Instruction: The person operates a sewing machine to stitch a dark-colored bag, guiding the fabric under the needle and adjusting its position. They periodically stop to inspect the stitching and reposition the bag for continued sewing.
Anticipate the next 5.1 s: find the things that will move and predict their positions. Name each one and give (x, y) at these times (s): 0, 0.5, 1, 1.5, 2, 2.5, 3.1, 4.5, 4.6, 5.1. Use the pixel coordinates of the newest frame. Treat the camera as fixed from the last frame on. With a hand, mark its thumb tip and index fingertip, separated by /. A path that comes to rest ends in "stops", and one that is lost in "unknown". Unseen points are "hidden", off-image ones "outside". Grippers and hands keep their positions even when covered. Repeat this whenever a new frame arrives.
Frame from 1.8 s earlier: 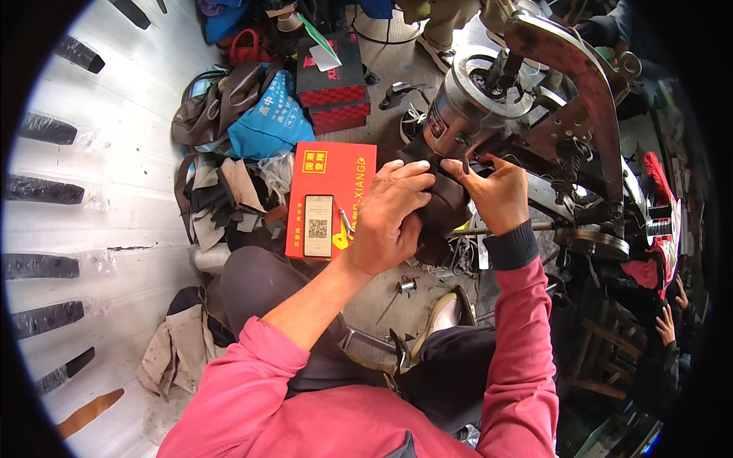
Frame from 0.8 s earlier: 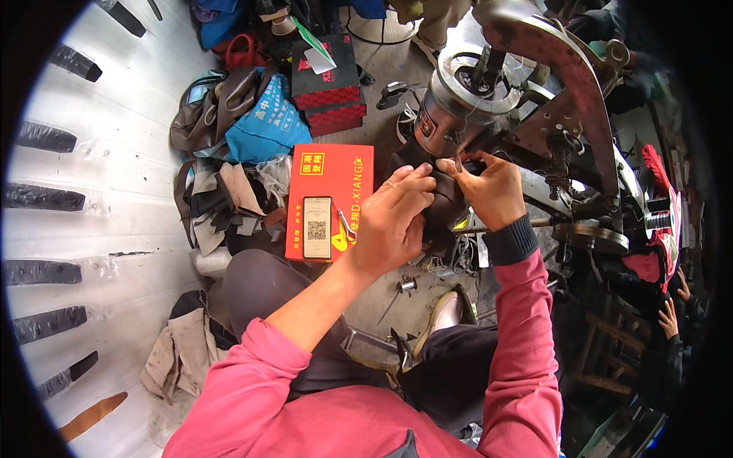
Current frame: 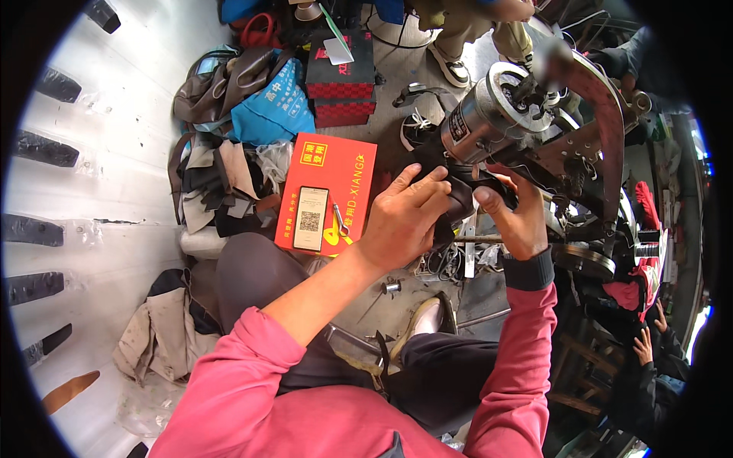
left hand: (433, 206)/(445, 200) (433, 207)/(444, 202) (436, 204)/(442, 201) (433, 202)/(440, 199) (430, 199)/(439, 198) (431, 198)/(439, 196) (425, 193)/(435, 193) (429, 191)/(439, 192) stops
right hand: (474, 188)/(488, 168) (481, 160)/(480, 169) (532, 253)/(534, 260) (538, 259)/(538, 267) (594, 276)/(595, 274) (583, 267)/(579, 266) (589, 267)/(585, 266) (588, 266)/(583, 264) (595, 277)/(594, 274) (549, 266)/(560, 265)

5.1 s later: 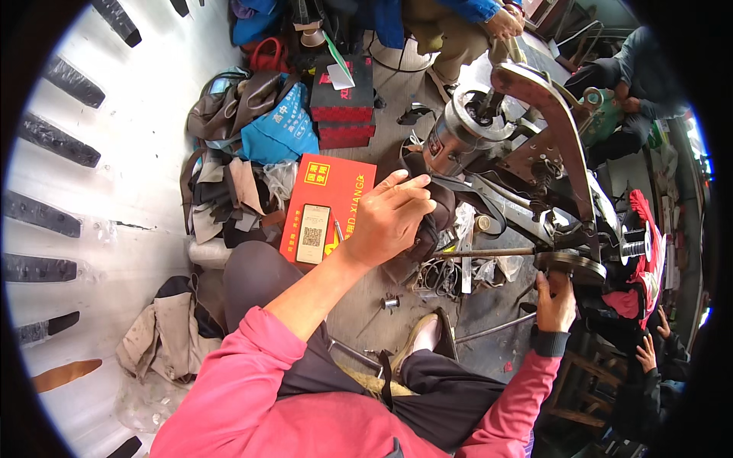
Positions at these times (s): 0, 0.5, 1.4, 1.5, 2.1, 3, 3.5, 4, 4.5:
dark brown bag with strap: (434, 218) (435, 217) (430, 214) (431, 217) (412, 213) (414, 211) (420, 213) (426, 215) (428, 217)
black smartphone: (313, 234) (313, 234) (313, 234) (313, 234) (313, 233) (304, 221) stops
left hand: (423, 204)/(429, 204) (422, 211)/(429, 206) (432, 210)/(437, 206) (432, 211)/(437, 205) (327, 236)/(307, 210) (319, 223)/(302, 197) (408, 193)/(403, 167) (428, 185)/(419, 155) (428, 184)/(422, 157)
right hand: (541, 276)/(553, 275) (448, 194)/(456, 188) (449, 184)/(459, 184) (448, 182)/(458, 183) (442, 176)/(448, 178) (441, 180)/(450, 183) (441, 180)/(452, 184) (442, 183)/(447, 172) (444, 182)/(446, 170)

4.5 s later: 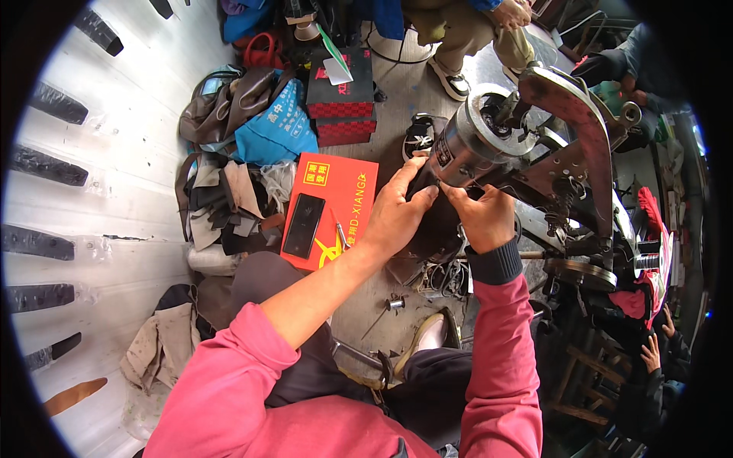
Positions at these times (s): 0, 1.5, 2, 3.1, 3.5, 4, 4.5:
right hand: (451, 185)/(453, 172) (474, 181)/(475, 181) (498, 216)/(500, 210) (560, 280)/(556, 283) (591, 286)/(585, 291) (595, 286)/(589, 293) (596, 287)/(591, 292)

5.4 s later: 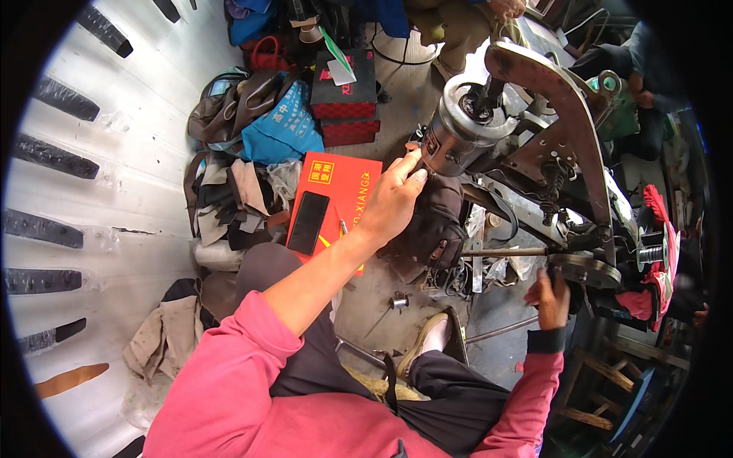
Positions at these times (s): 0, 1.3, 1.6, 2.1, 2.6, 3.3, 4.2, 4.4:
left hand: (424, 173)/(433, 150) (432, 157)/(443, 154) (436, 156)/(446, 161) (438, 156)/(447, 166) (433, 161)/(448, 162) (434, 159)/(445, 153) stops
right hand: (549, 274)/(546, 282) (510, 275)/(509, 266) (467, 195)/(487, 169) (446, 240)/(454, 201) (549, 269)/(548, 278) (565, 274)/(565, 277) (558, 277)/(558, 279) (601, 281)/(599, 280)

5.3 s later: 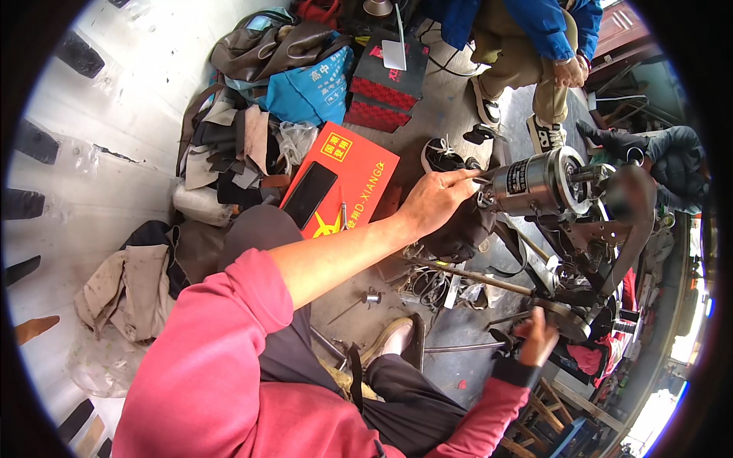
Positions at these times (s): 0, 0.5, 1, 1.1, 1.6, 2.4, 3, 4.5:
dark brown bag with strap: (458, 228) (455, 227) (453, 223) (454, 222) (456, 224) (453, 229) (451, 222) (441, 241)
left hand: (475, 187)/(478, 177) (474, 186)/(478, 175) (470, 162)/(481, 186) (470, 161)/(479, 186) (470, 189)/(473, 184) (468, 188)/(475, 179) (465, 166)/(476, 169) (459, 192)/(447, 201)
right hand: (542, 317)/(538, 320) (530, 311)/(528, 314) (533, 319)/(533, 320) (523, 310)/(521, 314) (554, 336)/(558, 330) (522, 311)/(520, 314) (528, 320)/(529, 319) (533, 313)/(528, 316)

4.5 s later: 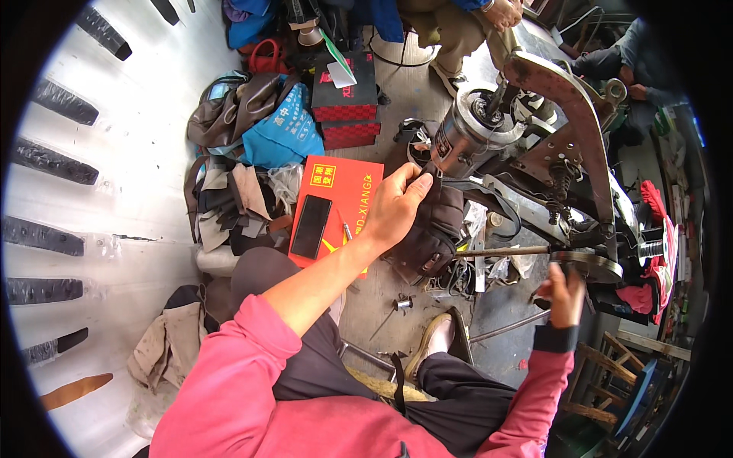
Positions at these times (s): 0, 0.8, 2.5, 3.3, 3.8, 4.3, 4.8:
dark brown bag with strap: (428, 229) (424, 226) (421, 227) (421, 227) (421, 215) (432, 208) (429, 220)
left hand: (428, 177)/(422, 190) (430, 171)/(424, 184) (432, 162)/(424, 179) (431, 162)/(426, 176) (430, 159)/(434, 162) (425, 169)/(431, 157) (434, 228)/(415, 196)
right hand: (561, 270)/(558, 275) (597, 283)/(598, 279) (599, 285)/(598, 282) (597, 285)/(600, 279) (536, 268)/(527, 270) (481, 208)/(463, 202) (468, 233)/(454, 230)

